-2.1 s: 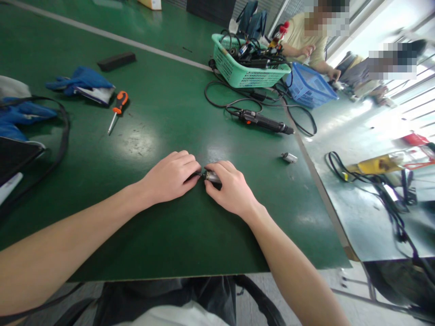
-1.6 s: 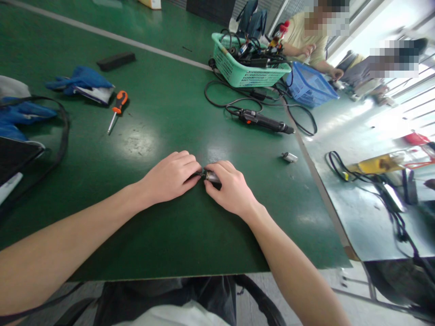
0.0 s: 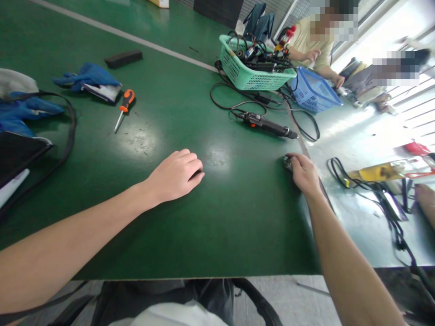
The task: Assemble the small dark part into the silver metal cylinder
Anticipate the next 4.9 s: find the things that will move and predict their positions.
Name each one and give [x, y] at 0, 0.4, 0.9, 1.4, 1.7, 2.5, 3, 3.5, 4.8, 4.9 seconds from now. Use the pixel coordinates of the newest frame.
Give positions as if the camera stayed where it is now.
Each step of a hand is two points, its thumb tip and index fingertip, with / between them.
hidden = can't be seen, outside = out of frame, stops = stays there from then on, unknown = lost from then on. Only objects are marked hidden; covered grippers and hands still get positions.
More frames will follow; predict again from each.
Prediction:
long silver metal cylinder: [289, 159] [271, 159] [244, 158] [209, 156] stops
short silver cylinder with dark end: [289, 166] [230, 158] [201, 165] [210, 169] [218, 175] [218, 181] stops
left hand: [203, 173]/[197, 175] [198, 170]/[199, 170] [192, 167]/[194, 167] [196, 169]/[202, 162] [194, 169]/[207, 156] [201, 180]/[201, 178] stops
right hand: [295, 158]/[287, 155] [234, 152]/[225, 151] [206, 157]/[196, 150] [207, 173]/[207, 167] [214, 177]/[212, 172] [211, 184]/[210, 178] [209, 182]/[207, 182] [212, 182]/[210, 183] [209, 180]/[205, 183] [209, 180]/[205, 183]

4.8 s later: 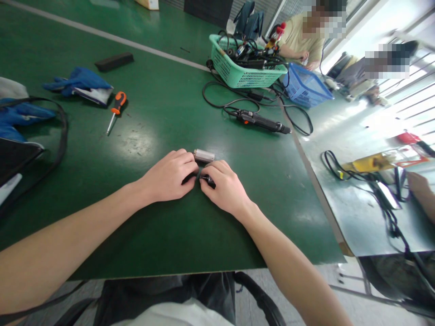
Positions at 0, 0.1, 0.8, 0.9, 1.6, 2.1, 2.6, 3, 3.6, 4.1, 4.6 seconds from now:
long silver metal cylinder: [205, 156] [205, 156] [205, 156] [205, 156] [205, 156] [205, 156] [205, 156] [203, 169] [207, 175] stops
short silver cylinder with dark end: [208, 179] [208, 179] [207, 180] [207, 180] [277, 158] [292, 161] [290, 164] stops
left hand: [196, 177]/[196, 177] [195, 177]/[195, 177] [195, 177]/[195, 177] [196, 177]/[195, 177] [194, 177]/[194, 177] [194, 177]/[195, 177] [186, 168]/[187, 169] [187, 167]/[188, 167] [199, 177]/[198, 175] stops
right hand: [203, 178]/[199, 180] [203, 178]/[199, 180] [201, 178]/[199, 180] [202, 178]/[199, 180] [272, 159]/[270, 157] [286, 162]/[286, 160] [229, 151]/[229, 141] [200, 173]/[194, 169] [204, 178]/[199, 172] [203, 178]/[199, 173] [204, 176]/[202, 176]

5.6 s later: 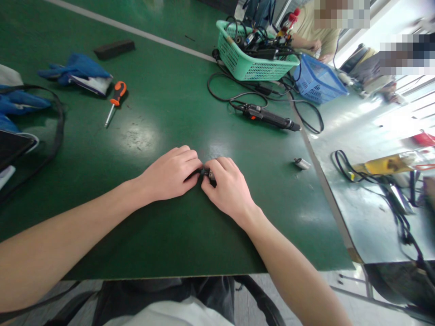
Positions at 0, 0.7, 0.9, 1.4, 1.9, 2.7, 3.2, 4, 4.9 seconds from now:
long silver metal cylinder: [210, 175] [215, 172] [215, 172] [214, 173] [213, 172] [213, 173] [213, 173] [213, 173] [278, 132]
right hand: [208, 175]/[205, 175] [213, 171]/[209, 172] [212, 171]/[208, 173] [211, 171]/[208, 172] [209, 172]/[206, 172] [209, 172]/[204, 173] [209, 171]/[206, 172] [207, 171]/[206, 173] [273, 133]/[271, 131]

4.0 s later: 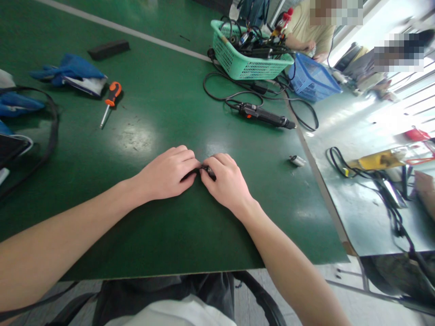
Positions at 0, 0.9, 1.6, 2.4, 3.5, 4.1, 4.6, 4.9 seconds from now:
long silver metal cylinder: [209, 171] [273, 130] [291, 147] hidden [207, 157] stops
short silver cylinder with dark end: [297, 161] [297, 161] [297, 161] hidden [211, 169] [209, 178] stops
left hand: [196, 173]/[198, 171] [194, 173]/[197, 173] [194, 173]/[197, 173] [187, 161]/[190, 161] [192, 167]/[204, 156] [192, 167]/[203, 154] [196, 177]/[199, 175] [197, 177]/[195, 177]
right hand: [203, 169]/[203, 172] [268, 131]/[267, 129] [291, 145]/[287, 144] [195, 156]/[186, 153] [211, 173]/[208, 166] [206, 185]/[208, 176] [207, 183]/[206, 178] [206, 184]/[204, 177]

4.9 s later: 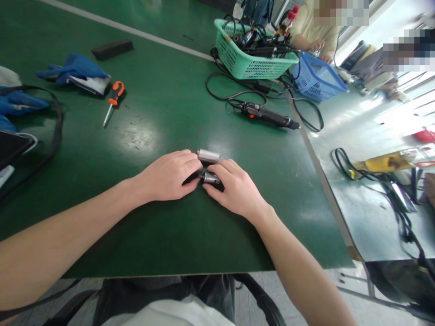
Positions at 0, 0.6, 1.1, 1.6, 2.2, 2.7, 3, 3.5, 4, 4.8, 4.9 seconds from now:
short silver cylinder with dark end: [211, 177] [210, 178] [210, 177] [210, 177] [210, 178] [211, 178] [211, 178] [211, 177] [211, 177] [219, 173] [248, 167]
right hand: [207, 184]/[205, 177] [205, 183]/[204, 177] [205, 183]/[204, 177] [205, 183]/[204, 177] [206, 183]/[205, 177] [206, 182]/[205, 175] [207, 182]/[205, 174] [208, 182]/[205, 174] [208, 181]/[203, 174] [222, 180]/[212, 176] [244, 169]/[236, 164]

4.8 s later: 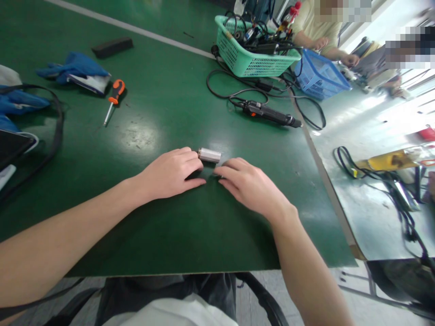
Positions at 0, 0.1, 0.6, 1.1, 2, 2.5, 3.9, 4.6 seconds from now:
long silver metal cylinder: [211, 155] [211, 155] [211, 155] [211, 155] [213, 170] stops
short silver cylinder with dark end: [221, 172] [250, 165] [294, 157] stops
left hand: [205, 180]/[198, 174] [205, 180]/[198, 174] [202, 174]/[198, 175] [193, 163]/[192, 164] [199, 172]/[198, 172] stops
right hand: [224, 179]/[214, 175] [246, 168]/[238, 162] [290, 160]/[284, 154] [228, 155]/[227, 141] [207, 178]/[204, 165] [208, 179]/[204, 168] stops

